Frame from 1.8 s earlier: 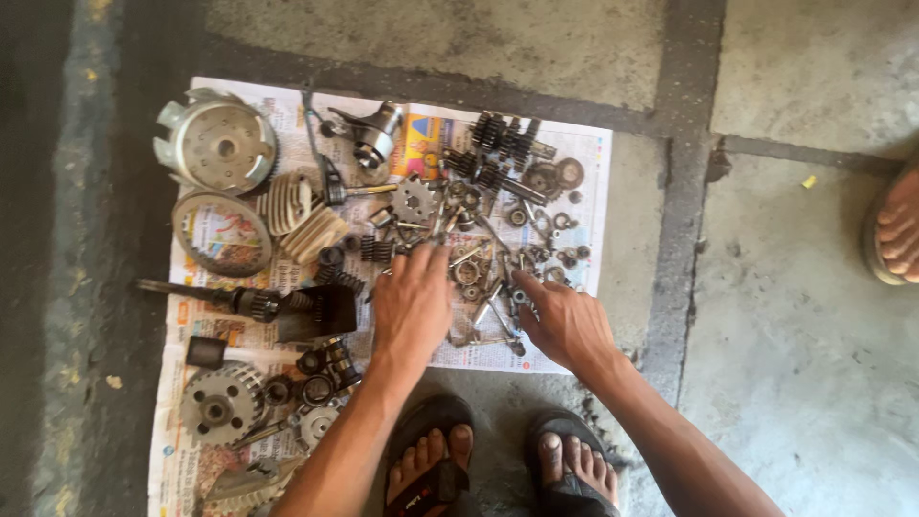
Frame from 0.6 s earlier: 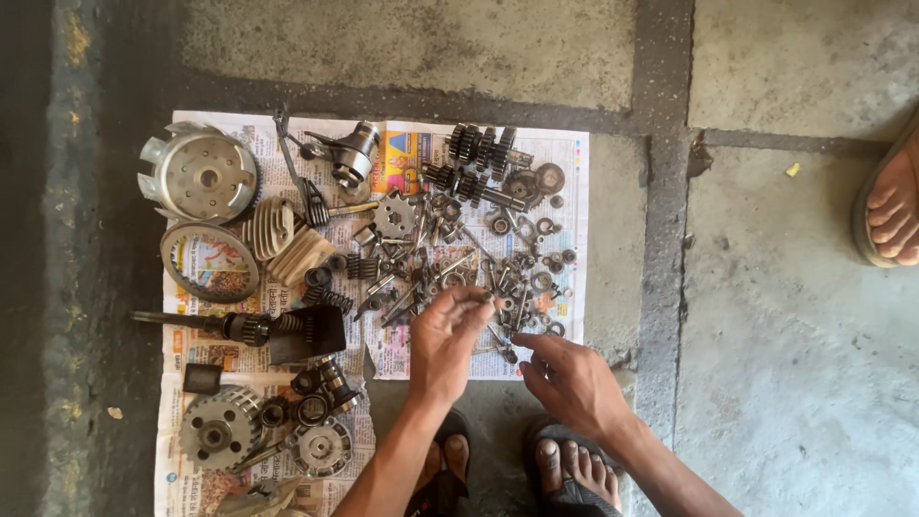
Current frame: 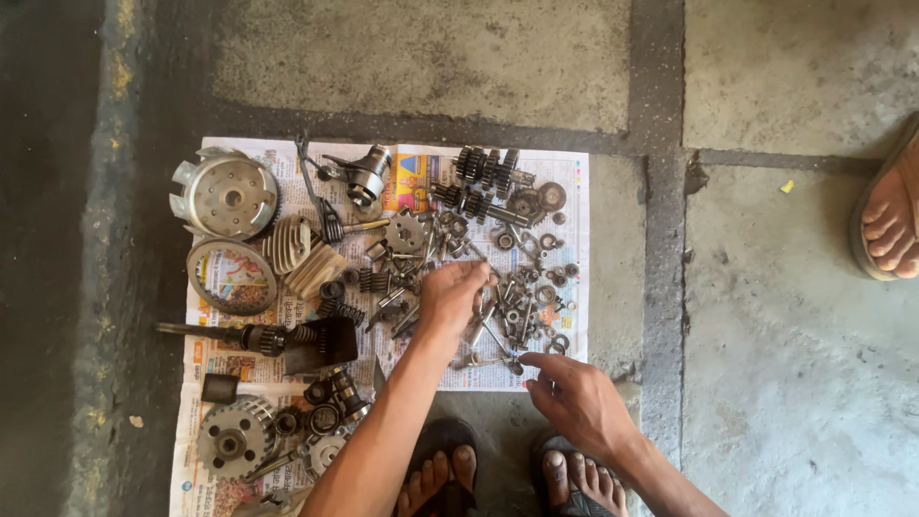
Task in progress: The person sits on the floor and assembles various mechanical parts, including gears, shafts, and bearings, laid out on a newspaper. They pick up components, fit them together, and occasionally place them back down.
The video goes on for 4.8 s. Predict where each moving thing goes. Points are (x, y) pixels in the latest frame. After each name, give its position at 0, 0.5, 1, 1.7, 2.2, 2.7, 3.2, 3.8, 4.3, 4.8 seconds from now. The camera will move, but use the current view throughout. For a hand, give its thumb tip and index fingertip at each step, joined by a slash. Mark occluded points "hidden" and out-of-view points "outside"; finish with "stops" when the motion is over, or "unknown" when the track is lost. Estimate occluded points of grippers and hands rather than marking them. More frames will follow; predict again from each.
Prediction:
small round bearing: (546, 294) (546, 294) (546, 294) (546, 294) (546, 294) (546, 294) (546, 294) (540, 291) (564, 354) (507, 384)
left hand: (485, 269)/(489, 270) (380, 396)/(396, 384) (360, 431)/(365, 430) (352, 459)/(353, 468) (428, 442)/(427, 457) (510, 393)/(500, 399) (508, 394)/(498, 401) (509, 396)/(498, 403) (503, 391)/(496, 384) (481, 381)/(509, 391)
right hand: (534, 383)/(524, 356) (538, 391)/(531, 364) (537, 395)/(529, 367) (568, 351)/(567, 326) (567, 349)/(571, 347) (565, 346)/(563, 341) (539, 307)/(540, 308) (546, 298)/(545, 277) (547, 346)/(550, 345) (522, 404)/(518, 397)

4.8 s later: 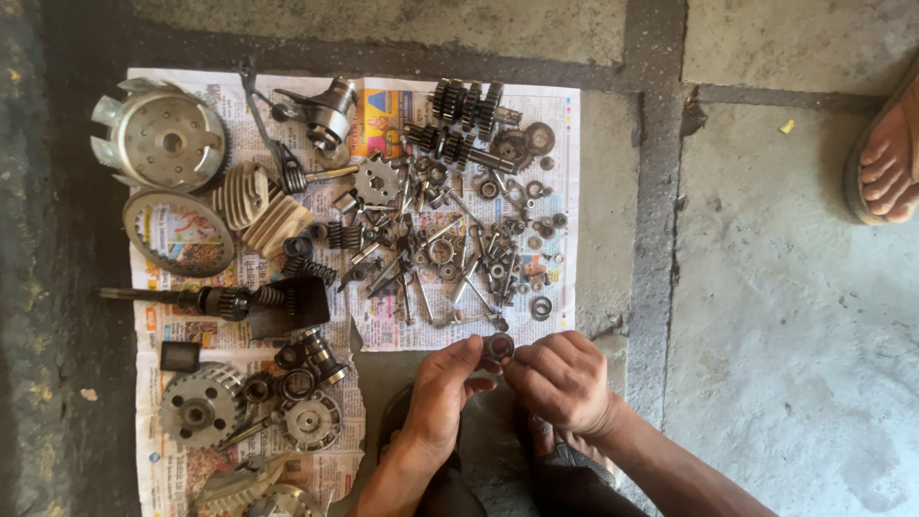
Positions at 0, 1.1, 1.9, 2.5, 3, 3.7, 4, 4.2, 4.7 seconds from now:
long gear shaft with small gears: (457, 146) (457, 146) (448, 154) (503, 402) (474, 383) (460, 364) (470, 360) (471, 365) (522, 415)
short gear shaft with large gears: (472, 106) (444, 81) (485, 59) (552, 398) (548, 429) (573, 398) (570, 382) (582, 381) (565, 367)
left hand: (470, 344)/(499, 353) (464, 191)/(406, 137) (456, 167)/(419, 122) (482, 431)/(478, 345) (467, 420)/(435, 311) (476, 389)/(394, 340) (488, 383)/(431, 342) (491, 394)/(431, 353) (529, 434)/(525, 384)
right hand: (514, 369)/(511, 363) (488, 141)/(429, 57) (504, 115)/(494, 36) (561, 448)/(550, 355) (563, 474)/(543, 379) (600, 418)/(542, 366) (598, 419)/(549, 342) (608, 419)/(556, 338) (592, 392)/(548, 322)

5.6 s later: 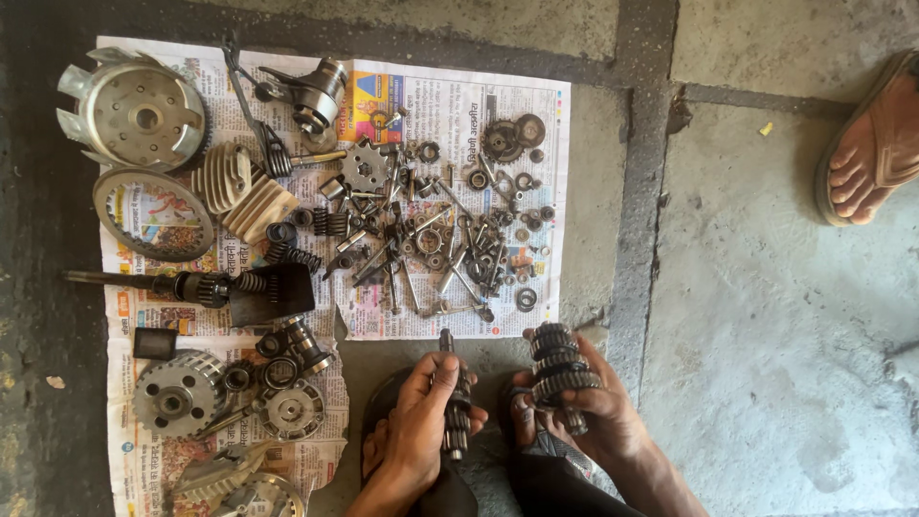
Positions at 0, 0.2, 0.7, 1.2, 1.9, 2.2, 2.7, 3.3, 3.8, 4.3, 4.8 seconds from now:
long gear shaft with small gears: (452, 396) (452, 388) (470, 381) (469, 379) (471, 385) (472, 380) (474, 383) (485, 385) stops
short gear shaft with large gears: (560, 373) (542, 388) (523, 391) (525, 403) (528, 407) (523, 408) (534, 414) (546, 418) stops
left hand: (448, 358)/(456, 364) (457, 366)/(457, 360) (472, 370)/(461, 349) (477, 378)/(463, 351) (471, 377)/(470, 355) (478, 382)/(480, 365) (461, 376)/(471, 359) (492, 395)/(492, 372) (488, 394)/(486, 364) (477, 388)/(475, 310) (477, 380)/(499, 316)
right hand: (567, 396)/(546, 333) (549, 418)/(530, 349) (525, 433)/(524, 339) (523, 449)/(523, 343) (518, 455)/(523, 335) (510, 457)/(529, 337) (524, 469)/(536, 338) (519, 466)/(544, 340) (520, 464)/(547, 341) (539, 481)/(554, 334) (526, 474)/(555, 333)

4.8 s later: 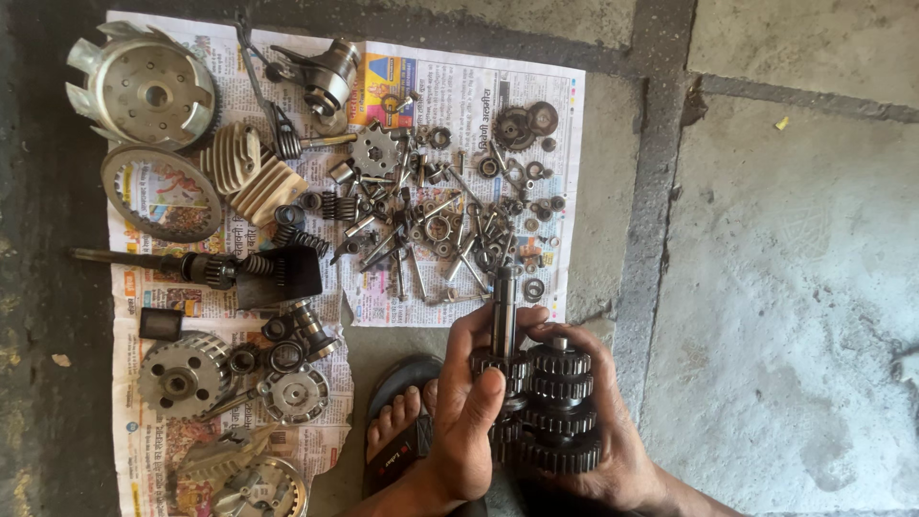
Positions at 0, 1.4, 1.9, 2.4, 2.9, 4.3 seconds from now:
short gear shaft with large gears: (559, 409) (539, 399) (541, 385) (542, 385) (541, 393) (549, 402)
left hand: (493, 369)/(513, 305) (473, 343)/(508, 349) (471, 331)/(503, 345) (467, 329)/(505, 339) (466, 328)/(493, 344) (480, 339)/(516, 336)
right hand: (535, 465)/(567, 325) (520, 453)/(544, 330) (530, 436)/(541, 321) (531, 436)/(546, 320) (523, 446)/(550, 324) (535, 465)/(555, 321)

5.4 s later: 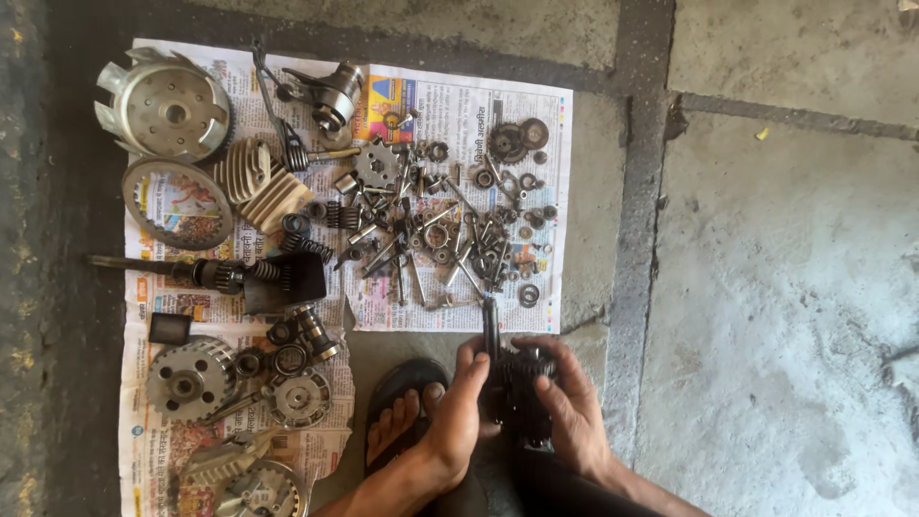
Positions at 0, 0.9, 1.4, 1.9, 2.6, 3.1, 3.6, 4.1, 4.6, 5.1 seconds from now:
long gear shaft with small gears: (492, 362) (486, 380) (505, 399) (499, 420) (386, 393) (347, 395) (431, 397) (473, 385) (463, 376) (470, 376)
short gear shaft with large gears: (528, 391) (521, 415) (529, 447) (525, 459) (420, 411) (394, 399) (474, 427) (499, 416) (487, 411) (497, 415)
gear shift drum with forks: (336, 98) (336, 98) (336, 98) (336, 98) (336, 98) (371, 122) (546, 385) (575, 449) (575, 446) (585, 432)
left hand: (480, 355)/(494, 345) (513, 392)/(497, 365) (519, 435)/(513, 388) (511, 453)/(509, 400) (387, 416)/(393, 365) (333, 403)/(356, 365) (428, 414)/(439, 368) (467, 402)/(471, 359) (459, 387)/(472, 352) (462, 391)/(477, 351)
right hand: (539, 378)/(525, 343) (534, 382)/(502, 372) (546, 416)/(518, 398) (542, 441)/(525, 406) (379, 207)/(338, 161) (360, 148)/(338, 105) (564, 376)/(517, 357) (583, 475)/(539, 408) (575, 464)/(545, 401) (598, 443)/(558, 397)

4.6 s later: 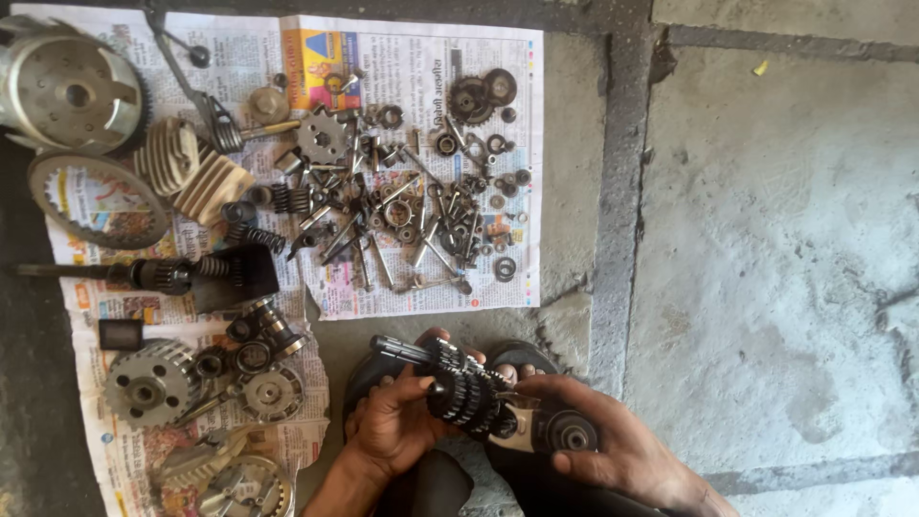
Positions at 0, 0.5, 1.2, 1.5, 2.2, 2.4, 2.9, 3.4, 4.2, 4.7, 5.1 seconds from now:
long gear shaft with small gears: (435, 362) (443, 362) (423, 356) (417, 359) (427, 372) (426, 371) (427, 369) (425, 356) (363, 342) (257, 441) (243, 461)
short gear shaft with large gears: (462, 398) (473, 402) (445, 414) (443, 411) (450, 422) (450, 420) (451, 420) (459, 405) (409, 371) (319, 445) (311, 460)
gear shift drum with forks: (557, 429) (569, 414) (549, 404) (559, 372) (547, 402) (554, 422) (543, 415) (543, 419) (548, 375) (359, 36) (413, 55)
left hand: (430, 377)/(447, 333) (432, 381)/(452, 332) (404, 379)/(442, 329) (400, 379)/(431, 333) (413, 389)/(440, 343) (413, 387)/(440, 341) (413, 387)/(441, 341) (415, 376)/(437, 330) (353, 359)/(385, 333) (250, 470)/(262, 409) (246, 488)/(242, 427)
right hand: (553, 460)/(525, 384) (579, 435)/(539, 378) (544, 440)/(522, 377) (563, 371)/(531, 351) (555, 378)/(533, 362) (553, 400)/(535, 382) (536, 424)/(524, 374) (540, 447)/(516, 392) (533, 391)/(524, 334) (363, 87)/(329, 3) (429, 105)/(385, 22)

